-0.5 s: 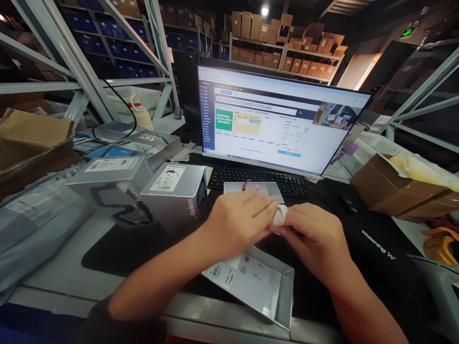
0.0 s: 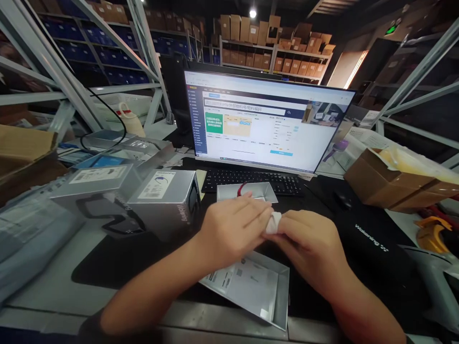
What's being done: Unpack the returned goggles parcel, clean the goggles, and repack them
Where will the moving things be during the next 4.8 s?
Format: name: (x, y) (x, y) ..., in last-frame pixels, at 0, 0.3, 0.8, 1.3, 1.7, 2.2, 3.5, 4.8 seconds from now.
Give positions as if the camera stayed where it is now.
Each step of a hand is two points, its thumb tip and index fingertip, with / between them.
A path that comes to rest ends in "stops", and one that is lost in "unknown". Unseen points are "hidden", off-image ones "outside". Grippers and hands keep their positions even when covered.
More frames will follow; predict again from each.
red-framed sports goggles: (264, 220) (276, 231) (273, 225) (261, 193) (257, 200) (276, 207) (264, 218) (262, 229)
light grey cleaning cloth: (273, 224) (312, 235) (301, 225) (337, 186) (270, 212) (298, 205) (295, 221) (268, 237)
left hand: (271, 228)/(275, 214) (255, 217)/(268, 208) (264, 218)/(274, 208) (238, 194)/(248, 175) (247, 200)/(247, 184) (267, 221)/(275, 192) (249, 211)/(270, 197) (264, 221)/(274, 219)
right hand: (271, 228)/(276, 238) (308, 248)/(308, 253) (290, 244)/(294, 246) (337, 197)/(333, 197) (262, 228)/(254, 220) (287, 203)/(287, 196) (291, 235)/(282, 234) (266, 235)/(301, 253)

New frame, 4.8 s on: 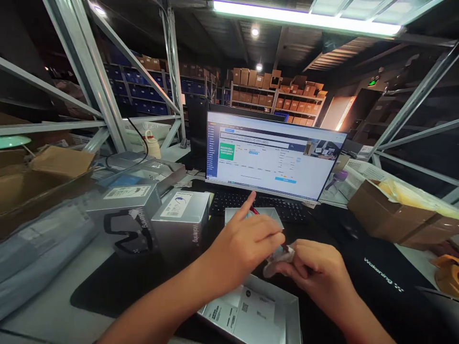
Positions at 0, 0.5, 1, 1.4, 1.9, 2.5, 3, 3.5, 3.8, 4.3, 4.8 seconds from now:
red-framed sports goggles: (274, 251) (278, 250) (282, 221) (279, 233) (294, 242) (281, 232) (288, 232) (287, 227) (286, 231) (292, 238) (284, 231)
light grey cleaning cloth: (280, 260) (285, 270) (306, 234) (284, 243) (324, 234) (278, 242) (313, 229) (291, 235) (296, 223) (305, 225) (292, 233)
left hand: (276, 243)/(285, 242) (266, 235)/(282, 234) (263, 232)/(275, 209) (271, 246)/(277, 234) (265, 254)/(293, 245) (270, 240)/(285, 231) (273, 239)/(285, 235) (282, 239)/(281, 236) (278, 240)/(279, 235) (280, 242)/(288, 238) (271, 241)/(271, 247)
right hand: (277, 258)/(311, 278) (287, 264)/(316, 275) (302, 228)/(320, 246) (279, 246)/(292, 265) (322, 219)/(338, 230) (271, 244)/(301, 262) (316, 212)/(327, 230) (297, 229)/(315, 244) (304, 220)/(313, 236) (320, 213)/(324, 231) (300, 228)/(314, 244)

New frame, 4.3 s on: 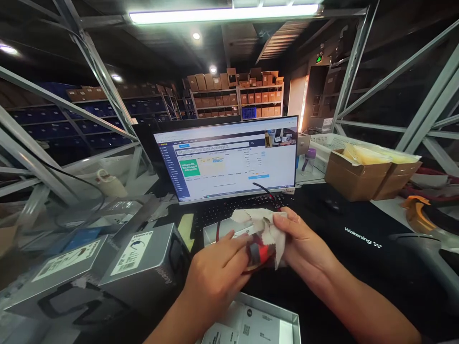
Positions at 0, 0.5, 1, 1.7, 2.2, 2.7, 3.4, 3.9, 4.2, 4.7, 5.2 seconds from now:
red-framed sports goggles: (258, 248) (252, 242) (234, 246) (250, 269) (252, 269) (257, 271) (264, 279) (254, 267) (255, 269) (263, 288) (260, 279)
light grey cleaning cloth: (268, 229) (257, 243) (284, 223) (257, 262) (258, 267) (262, 271) (276, 280) (302, 209) (291, 227) (276, 284) (271, 280)
left hand: (249, 257)/(255, 251) (242, 257)/(243, 265) (209, 254)/(220, 258) (245, 262)/(245, 273) (242, 261)/(245, 272) (247, 265)/(248, 276) (252, 270)/(256, 274) (227, 263)/(237, 268) (233, 268)/(242, 270) (249, 273)/(251, 284) (249, 266)/(247, 277)
right hand: (274, 216)/(292, 227) (259, 239)/(285, 244) (288, 209)/(310, 215) (251, 278)/(276, 272) (259, 281)/(280, 266) (265, 285)/(286, 268) (275, 296)/(299, 276) (301, 206)/(326, 208) (295, 219)/(320, 224) (272, 296)/(298, 282) (269, 288)/(294, 273)

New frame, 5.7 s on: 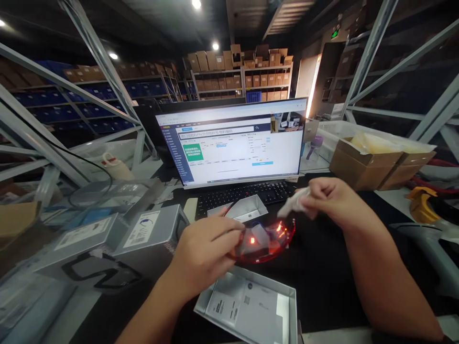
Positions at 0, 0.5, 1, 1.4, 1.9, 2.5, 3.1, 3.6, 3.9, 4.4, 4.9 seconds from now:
red-framed sports goggles: (262, 243) (245, 221) (253, 227) (256, 231) (263, 236) (261, 220) (253, 218) (262, 220) (256, 230) (248, 243) (253, 246)
light grey cleaning cloth: (298, 203) (271, 220) (256, 245) (269, 231) (283, 228) (266, 238) (251, 235) (277, 221) (270, 239) (273, 252) (263, 253)
left hand: (236, 239)/(240, 248) (236, 228)/(238, 226) (247, 241)/(250, 235) (251, 244)/(253, 238) (261, 246)/(261, 236) (247, 238)/(251, 235) (247, 233)/(245, 243) (249, 242)/(251, 212) (239, 235)/(256, 212) (231, 239)/(236, 224) (245, 243)/(255, 229)
right hand: (301, 203)/(327, 204) (288, 202)/(289, 219) (254, 238)/(282, 245) (273, 217)/(295, 227) (282, 202)/(304, 215) (264, 221)/(290, 228) (253, 223)/(279, 242) (276, 205)/(305, 220) (265, 237)/(297, 240) (272, 264)/(306, 242) (260, 262)/(289, 246)

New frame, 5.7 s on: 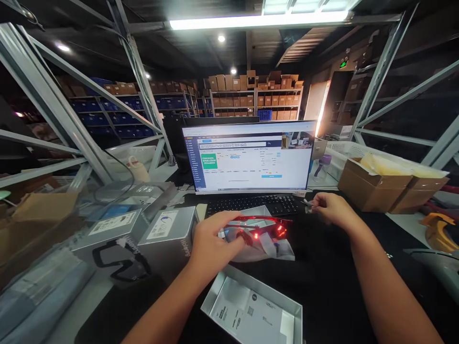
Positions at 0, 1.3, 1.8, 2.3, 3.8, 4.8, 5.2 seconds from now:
red-framed sports goggles: (257, 231) (260, 218) (248, 215) (257, 222) (323, 154) (311, 164) (310, 164)
light grey cleaning cloth: hidden (269, 229) (285, 197) hidden (304, 212) stops
narrow white protective sleeve: (268, 247) (268, 247) (268, 247) (268, 247) (262, 228) (244, 242) (245, 240)
left hand: (237, 233)/(246, 219) (246, 226)/(245, 214) (236, 220)/(234, 208) (242, 229)/(248, 213) (258, 212)/(259, 217) (251, 225)/(244, 235) (251, 225)/(247, 234)

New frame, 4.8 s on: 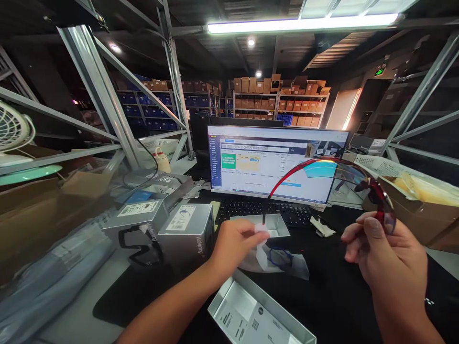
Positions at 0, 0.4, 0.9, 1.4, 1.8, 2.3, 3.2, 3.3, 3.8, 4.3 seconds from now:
red-framed sports goggles: (344, 179) (343, 178) (345, 178) (339, 180) (289, 210) (299, 217) (335, 198) (347, 198) (347, 206) (358, 247)
narrow white protective sleeve: (260, 250) (260, 249) (260, 248) (259, 250) (251, 248) (270, 255) (342, 212) (354, 212) (362, 223) (365, 261)
translucent plastic bag: (278, 261) (278, 261) (278, 261) (278, 261) (278, 261) (278, 261) (288, 261) (288, 262) (277, 266) (277, 291)
left hand: (268, 234)/(259, 243) (268, 234)/(262, 242) (269, 235)/(260, 241) (268, 234)/(258, 243) (254, 215)/(256, 229) (270, 246)/(275, 244) (281, 254)/(283, 244) (283, 263)/(286, 253) (249, 239)/(270, 247) (269, 289)/(269, 283)
right hand: (363, 218)/(357, 222) (365, 218)/(359, 222) (369, 218)/(360, 222) (363, 218)/(357, 223) (322, 229)/(323, 241) (330, 226)/(329, 238) (360, 209)/(359, 205) (374, 207)/(372, 205) (372, 212)/(369, 209) (396, 258)/(391, 255)

